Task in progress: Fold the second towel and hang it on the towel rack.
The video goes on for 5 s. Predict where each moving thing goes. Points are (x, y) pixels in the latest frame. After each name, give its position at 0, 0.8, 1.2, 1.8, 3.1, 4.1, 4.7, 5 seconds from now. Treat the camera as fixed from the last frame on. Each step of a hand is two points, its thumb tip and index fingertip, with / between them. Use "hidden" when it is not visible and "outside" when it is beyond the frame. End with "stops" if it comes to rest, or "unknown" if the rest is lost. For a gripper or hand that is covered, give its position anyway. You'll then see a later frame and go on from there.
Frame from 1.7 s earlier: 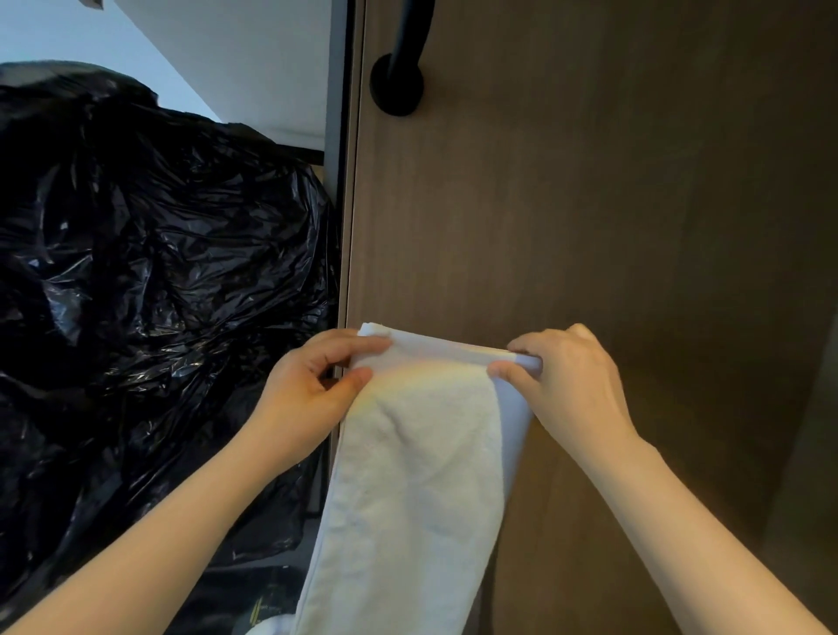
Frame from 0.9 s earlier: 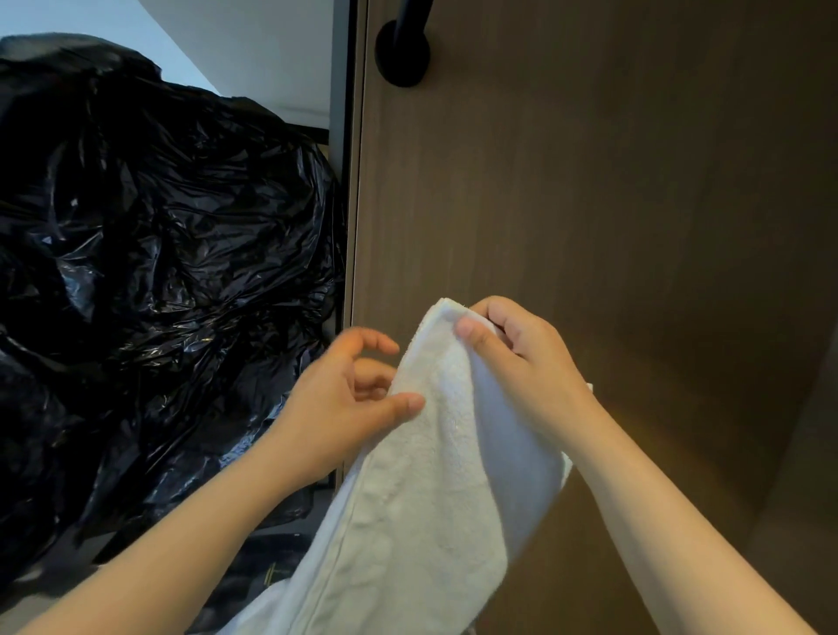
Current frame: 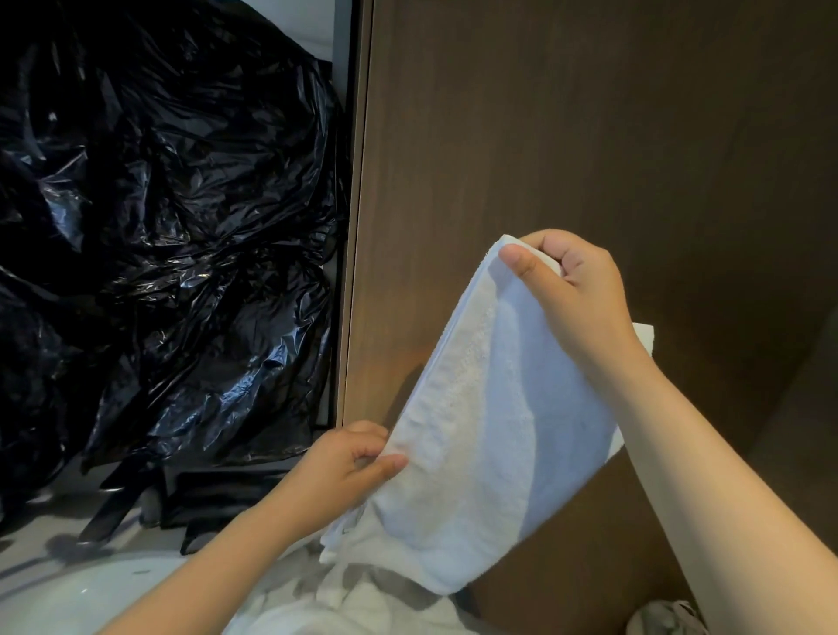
white hand towel: (491, 426) (489, 448) (501, 454) (500, 456) (459, 515) (408, 545) (413, 610) outside
left hand: (405, 454)/(384, 477) (393, 484)/(379, 502) (400, 530)/(373, 551) (363, 501)/(365, 511) (313, 564)/(259, 571) (255, 482)/(254, 483) (242, 547)/(246, 550) (250, 552)/(242, 574)
right hand: (506, 238)/(503, 263) (539, 259)/(535, 279) (538, 279)/(536, 299) (563, 285)/(554, 302) (553, 374)/(547, 392) (562, 428)/(552, 447) (596, 461)/(586, 483) (557, 543)/(552, 575)

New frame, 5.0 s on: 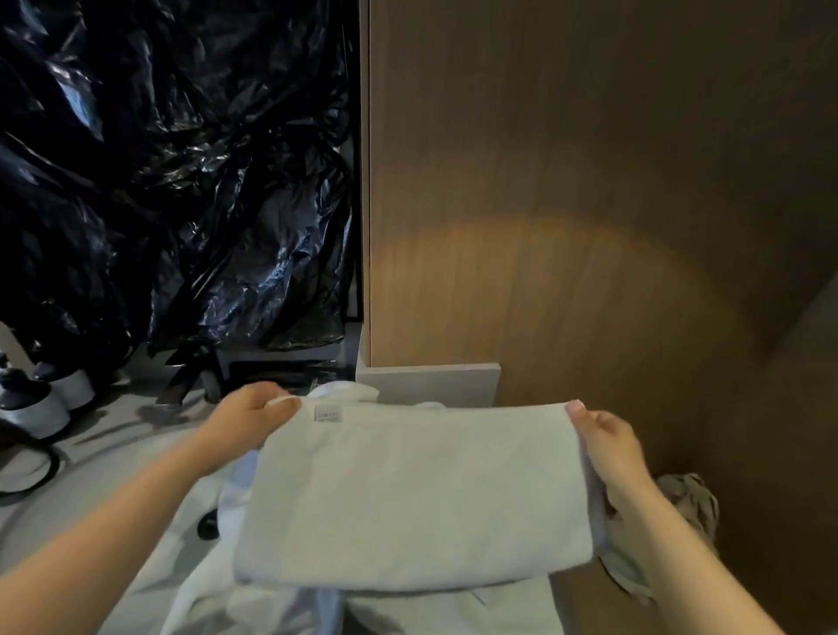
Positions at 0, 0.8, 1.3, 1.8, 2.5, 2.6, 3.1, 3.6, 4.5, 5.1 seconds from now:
white hand towel: (426, 495) (408, 511) (406, 511) (409, 517) (426, 518) (432, 514) (447, 480) (447, 463) (460, 416) (459, 307)
left hand: (297, 401)/(292, 418) (311, 410)/(307, 437) (291, 469)/(270, 517) (293, 475)/(273, 458) (400, 479)/(392, 446) (437, 483)/(419, 466) (504, 536)/(492, 466) (507, 457)/(498, 421) (503, 402)/(474, 331) (434, 188)/(449, 158)
right hand: (573, 400)/(567, 427) (529, 462)/(525, 482) (528, 501)/(538, 534) (533, 531)/(541, 574) (536, 485)/(538, 499) (539, 470)/(547, 487) (546, 395)/(533, 390) (532, 361)/(526, 360) (502, 312)/(483, 324) (506, 161)/(510, 150)

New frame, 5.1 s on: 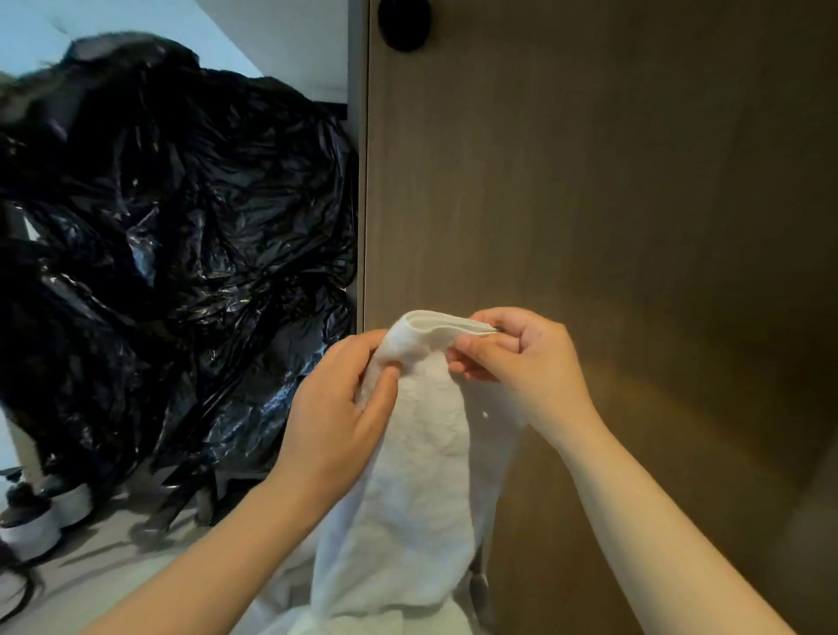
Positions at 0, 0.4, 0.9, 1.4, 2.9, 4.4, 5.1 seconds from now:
white hand towel: (412, 471) (461, 435) (471, 407) (545, 399) (698, 521) outside outside
left hand: (392, 365)/(405, 342) (435, 295)/(443, 301) (489, 248)/(475, 284) (559, 222)/(553, 255) (617, 235)/(624, 279) outside unknown
right hand: (459, 337)/(461, 330) (491, 279)/(493, 292) (562, 348)/(568, 327) (632, 321)/(594, 332) outside unknown

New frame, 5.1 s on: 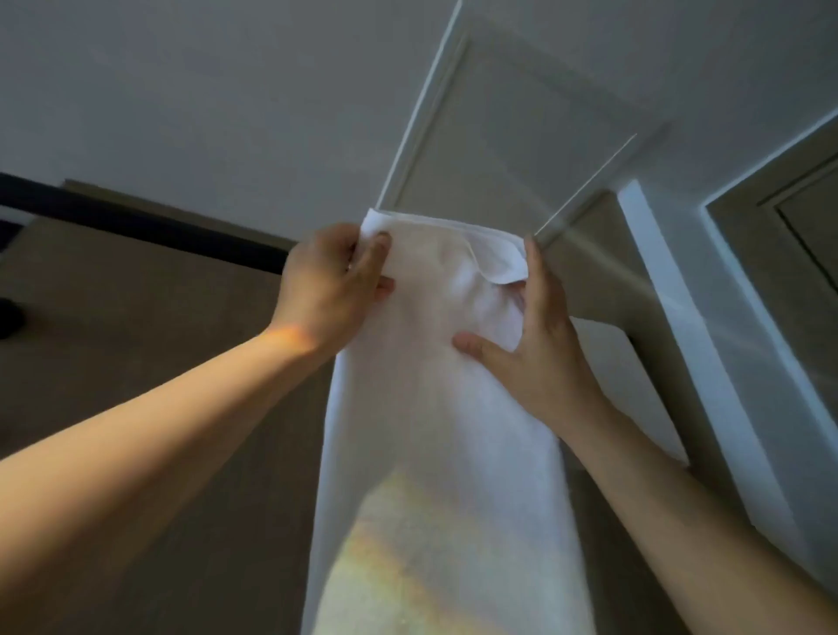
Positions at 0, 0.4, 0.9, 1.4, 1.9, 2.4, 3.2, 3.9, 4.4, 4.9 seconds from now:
white hand towel: (443, 432) (424, 394) (425, 430) (401, 427) (391, 444) (391, 445) (420, 392) (410, 411) (418, 411) (418, 411)
left hand: (380, 227)/(374, 262) (390, 199)/(381, 235) (382, 286)/(348, 245) (352, 249)/(341, 278) (335, 272)/(315, 300) (338, 272)/(324, 303) (331, 227)/(319, 260) (325, 239)/(329, 254) (356, 309)/(307, 256) (354, 313)/(326, 276)
right hand: (451, 338)/(529, 233) (444, 292)/(502, 220) (435, 301)/(472, 307) (431, 274)/(464, 295) (478, 284)/(480, 273) (520, 306)/(513, 296) (475, 267)/(479, 292) (476, 275)/(469, 288) (454, 291)/(457, 299) (480, 378)/(486, 357)

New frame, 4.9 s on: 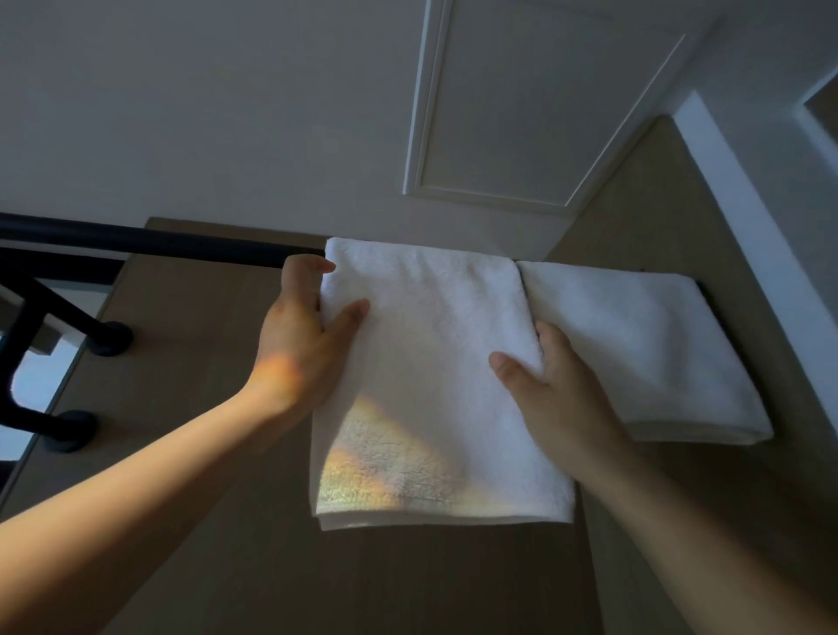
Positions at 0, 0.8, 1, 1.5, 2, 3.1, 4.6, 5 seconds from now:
white hand towel: (432, 386) (438, 333) (442, 335) (430, 337) (414, 344) (413, 342) (446, 340) (436, 341)
left hand: (359, 297)/(329, 264) (379, 259)/(342, 223) (386, 289)/(345, 282) (384, 330)/(379, 362) (374, 365)/(374, 393) (348, 398)/(357, 406) (385, 378)/(387, 362) (375, 389)/(375, 371)
right hand: (493, 347)/(503, 325) (499, 269)/(505, 294) (503, 269)/(505, 294) (496, 305)/(502, 330) (484, 363)/(489, 396) (489, 408)/(484, 416) (536, 395)/(533, 382) (498, 404)/(482, 406)

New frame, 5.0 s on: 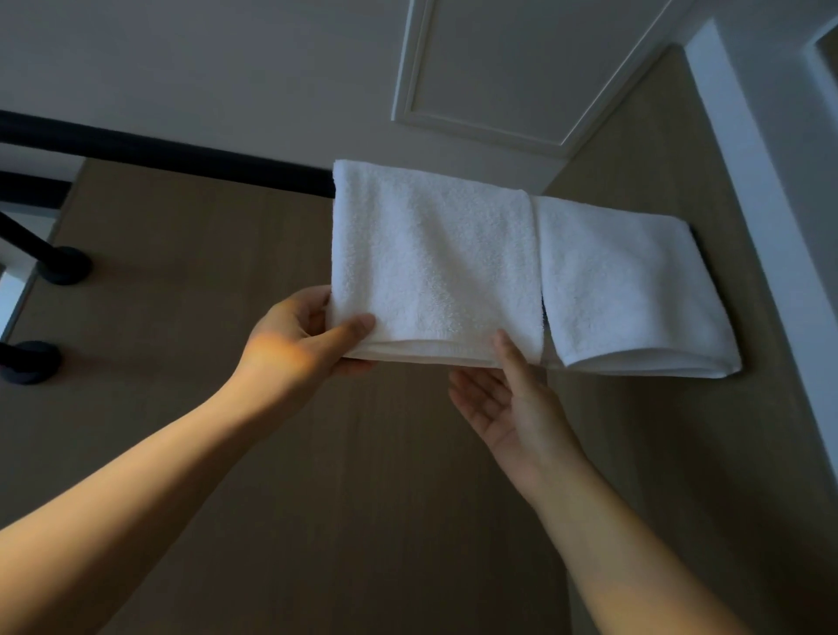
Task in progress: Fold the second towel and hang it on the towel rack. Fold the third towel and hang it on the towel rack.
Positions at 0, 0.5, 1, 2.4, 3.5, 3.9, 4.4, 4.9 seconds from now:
left hand: (369, 316)/(367, 300) (371, 319)/(368, 312) (332, 446)/(326, 438) unknown
right hand: (492, 335)/(474, 338) (490, 338)/(482, 340) (431, 491)/(440, 485) unknown

